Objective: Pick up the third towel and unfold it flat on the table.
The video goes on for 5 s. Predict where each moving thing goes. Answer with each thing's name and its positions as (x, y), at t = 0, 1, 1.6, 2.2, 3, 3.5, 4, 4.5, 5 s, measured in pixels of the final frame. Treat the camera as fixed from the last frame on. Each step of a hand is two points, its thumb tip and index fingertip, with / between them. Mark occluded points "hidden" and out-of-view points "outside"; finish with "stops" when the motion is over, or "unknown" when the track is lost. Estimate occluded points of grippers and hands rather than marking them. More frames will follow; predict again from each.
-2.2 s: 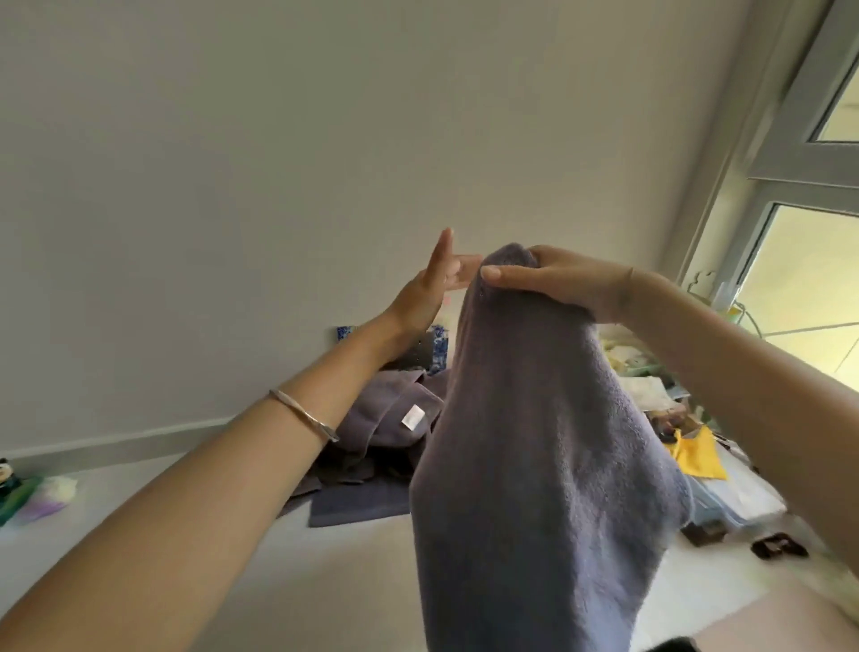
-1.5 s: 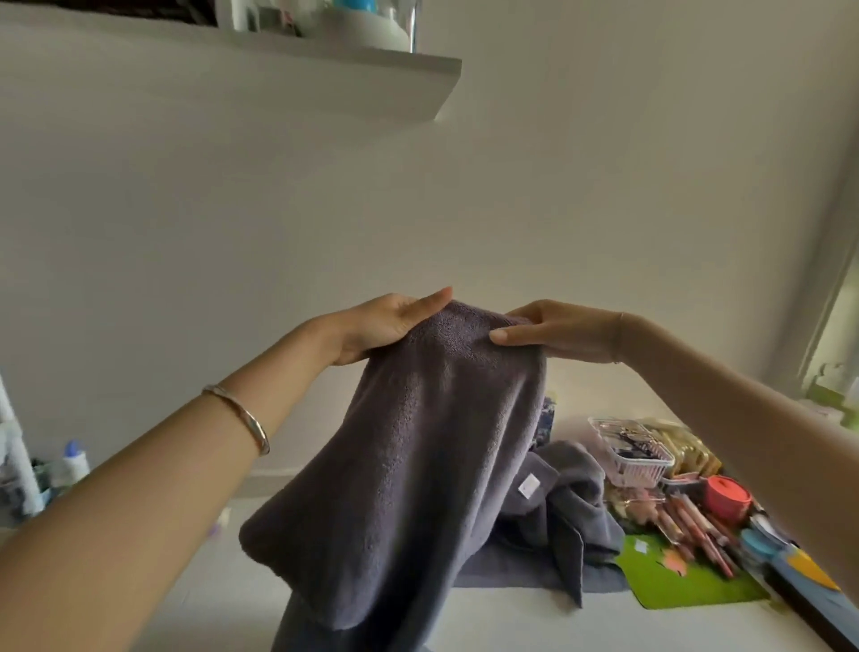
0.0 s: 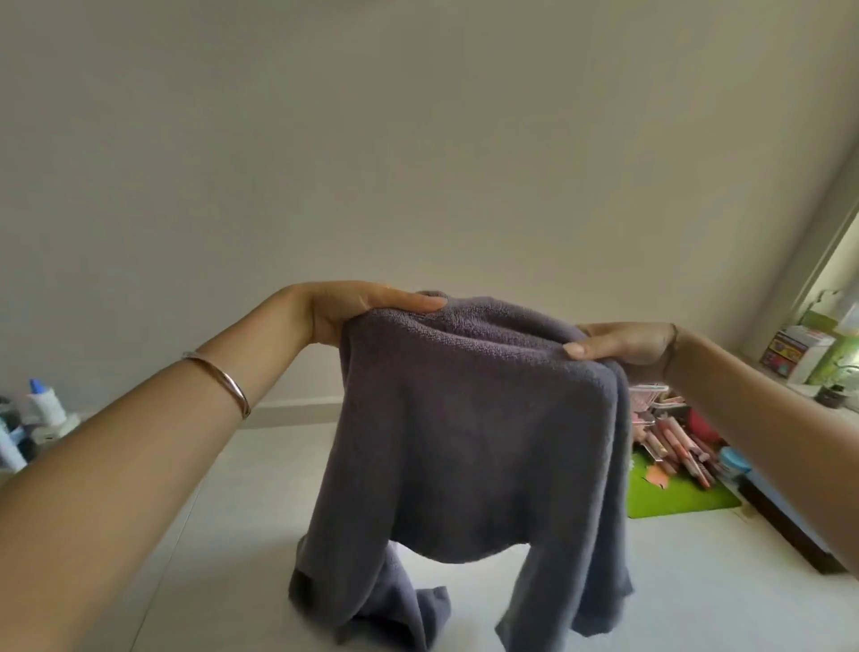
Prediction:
gray-purple towel: (470, 444) (449, 624) (459, 597) (525, 582) (562, 603) (550, 579) (557, 546) (530, 541) (542, 572)
left hand: (435, 307)/(450, 327) (494, 549)/(482, 512) (547, 560)/(523, 526) (626, 538)/(599, 504) (606, 505)/(570, 480) (558, 494)/(536, 487) (578, 462)/(565, 468) (517, 435)/(528, 419) (561, 501)/(536, 479)
right hand: (576, 362)/(515, 360) (560, 532)/(577, 531) (610, 582)/(618, 598) (698, 467)/(705, 476) (724, 549)/(741, 565) (624, 483)/(610, 469) (633, 459)/(638, 463) (598, 451)/(599, 443) (585, 498)/(580, 473)

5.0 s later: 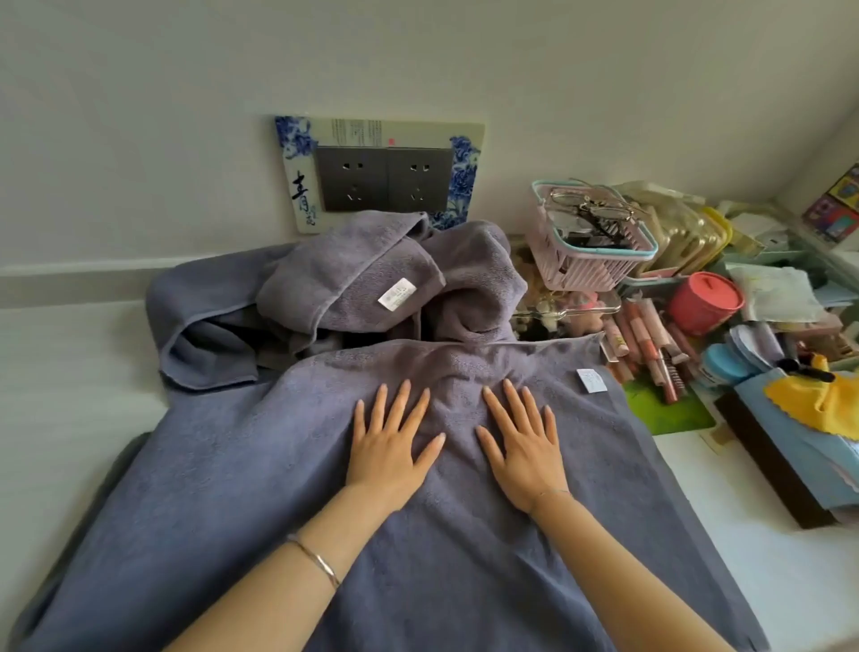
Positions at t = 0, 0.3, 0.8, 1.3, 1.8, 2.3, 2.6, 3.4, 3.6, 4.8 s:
gray-purple towel: (403, 524) (347, 547) (332, 551) (289, 607) (175, 625) (232, 577) (237, 591) (61, 602) outside (117, 542)
left hand: (443, 431)/(423, 390) (306, 439)/(314, 398) (76, 460)/(139, 485) (130, 468)/(120, 506) outside (65, 544)/(83, 515) (16, 494)/(37, 480) outside outside outside
right hand: (481, 429)/(489, 384) (410, 460)/(423, 413) (15, 610)/(113, 577) (155, 555)/(186, 565) (224, 546)/(257, 539) (127, 539)/(150, 515) (98, 539)/(128, 523) outside outside outside/(20, 404)

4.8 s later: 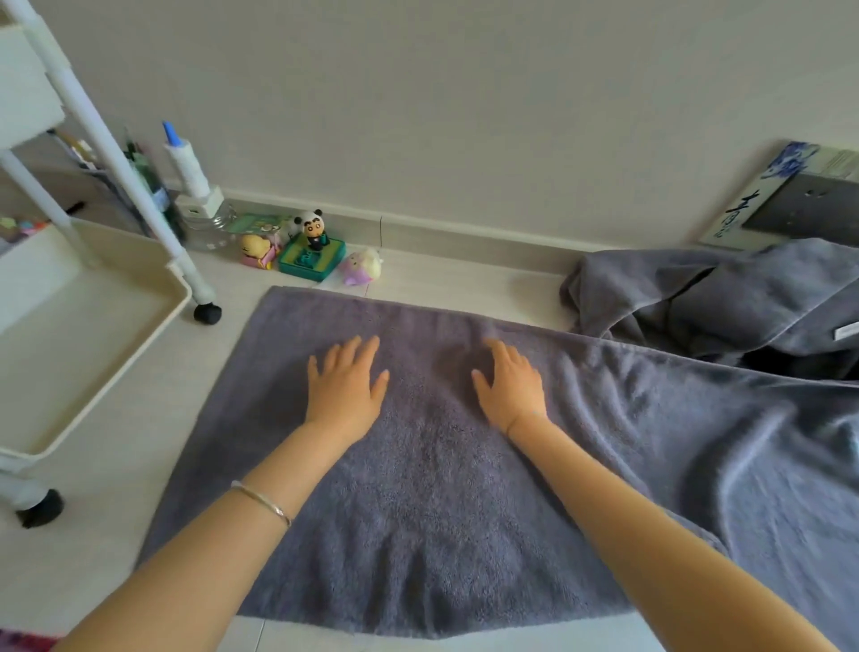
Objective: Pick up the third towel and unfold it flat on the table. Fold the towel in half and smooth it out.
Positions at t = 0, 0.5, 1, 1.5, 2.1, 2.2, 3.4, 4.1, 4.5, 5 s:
gray-purple towel: (617, 477) (599, 489) (581, 506) (609, 499) (617, 495) (621, 495) (609, 524) (698, 525) (706, 538) (775, 565)
left hand: (385, 368)/(373, 333) (443, 447)/(416, 394) (534, 629)/(504, 532) (523, 583)/(522, 566) (529, 553)/(525, 534) (541, 558)/(520, 560) outside/(807, 535) outside outside outside
right hand: (477, 369)/(488, 340) (513, 412)/(512, 383) (641, 619)/(623, 577) outside/(685, 601) (676, 628)/(678, 582) (702, 631)/(690, 590) outside outside outside outside

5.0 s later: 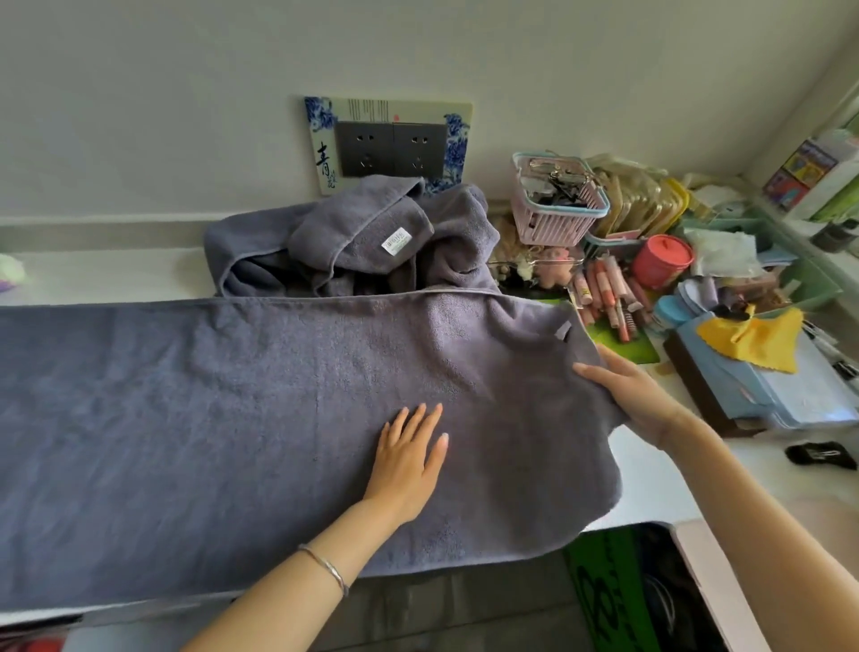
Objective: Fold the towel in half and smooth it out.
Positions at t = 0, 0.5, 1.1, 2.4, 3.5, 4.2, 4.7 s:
gray-purple towel: (268, 437) (106, 454) (157, 473) (78, 463) outside outside outside
left hand: (442, 433)/(437, 398) (171, 423)/(219, 433) (261, 468)/(259, 472) (3, 457)/(50, 433) outside outside outside
right hand: (572, 366)/(559, 341) (248, 394)/(245, 374) (402, 449)/(412, 424) (83, 182)/(129, 221) outside/(14, 329) outside outside

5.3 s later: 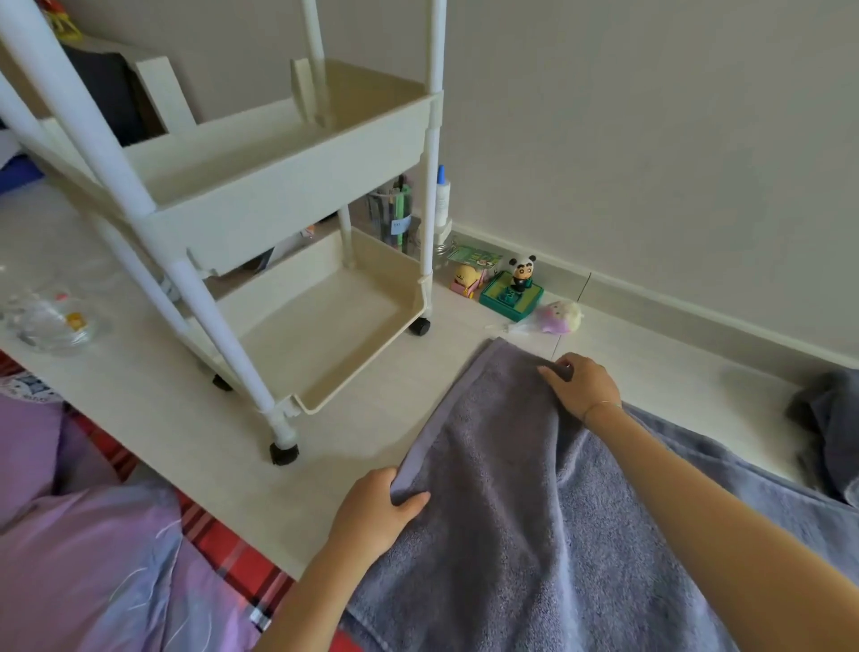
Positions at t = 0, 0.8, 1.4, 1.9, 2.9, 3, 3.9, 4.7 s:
gray-purple towel: (584, 538) (646, 571) (686, 650) (689, 648) outside outside (651, 642) (636, 634)
left hand: (427, 486)/(395, 502) (414, 509)/(395, 534) (371, 578)/(343, 563) (376, 576)/(353, 600) (346, 583)/(329, 603) (343, 585)/(324, 613) (539, 583)/(528, 520) (588, 592)/(546, 512)
right hand: (543, 364)/(553, 374) (500, 449)/(498, 432) (523, 618)/(532, 602) (560, 648)/outside outside outside (601, 645)/(607, 586) outside/(771, 610)

